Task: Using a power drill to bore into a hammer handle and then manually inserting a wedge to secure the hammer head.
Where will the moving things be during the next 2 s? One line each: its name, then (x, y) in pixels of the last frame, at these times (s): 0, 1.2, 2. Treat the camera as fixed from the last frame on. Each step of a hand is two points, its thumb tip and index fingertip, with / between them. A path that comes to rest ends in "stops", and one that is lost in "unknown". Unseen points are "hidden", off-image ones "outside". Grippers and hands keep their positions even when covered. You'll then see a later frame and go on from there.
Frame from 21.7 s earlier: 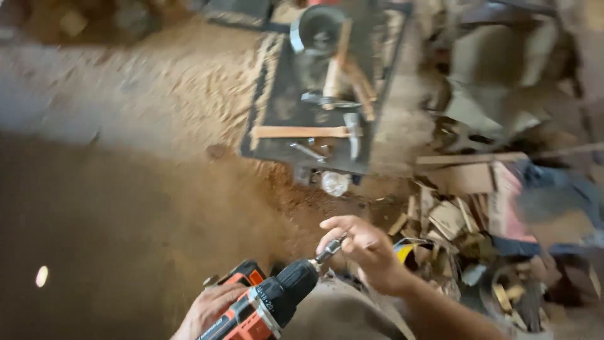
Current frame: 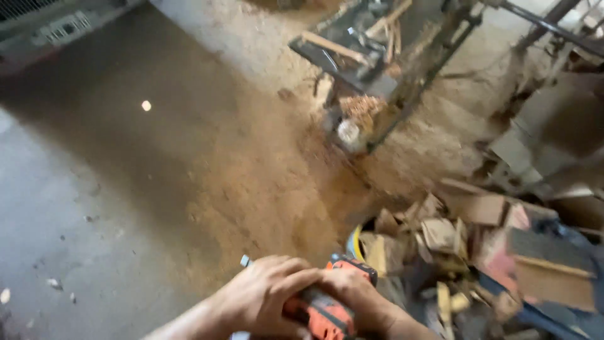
orange and black cordless drill: (328, 304) (324, 51) outside
left hand: (317, 335)/(328, 284) (318, 58)/(316, 46) outside
right hand: (306, 295)/(301, 292) (342, 61)/(340, 52) (335, 168)/(337, 174)

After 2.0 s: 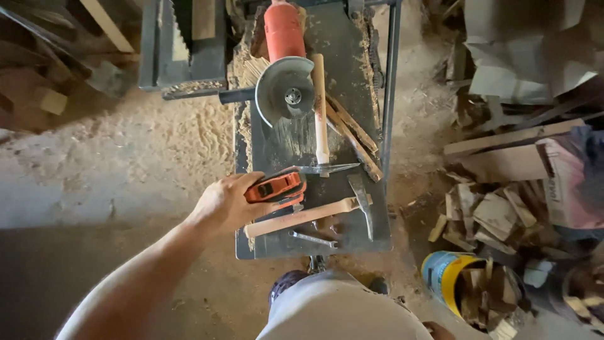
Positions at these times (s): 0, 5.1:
orange and black cordless drill: (276, 188) (551, 270)
left hand: (271, 206)/(264, 190) outside
right hand: (420, 333)/(421, 325) outside

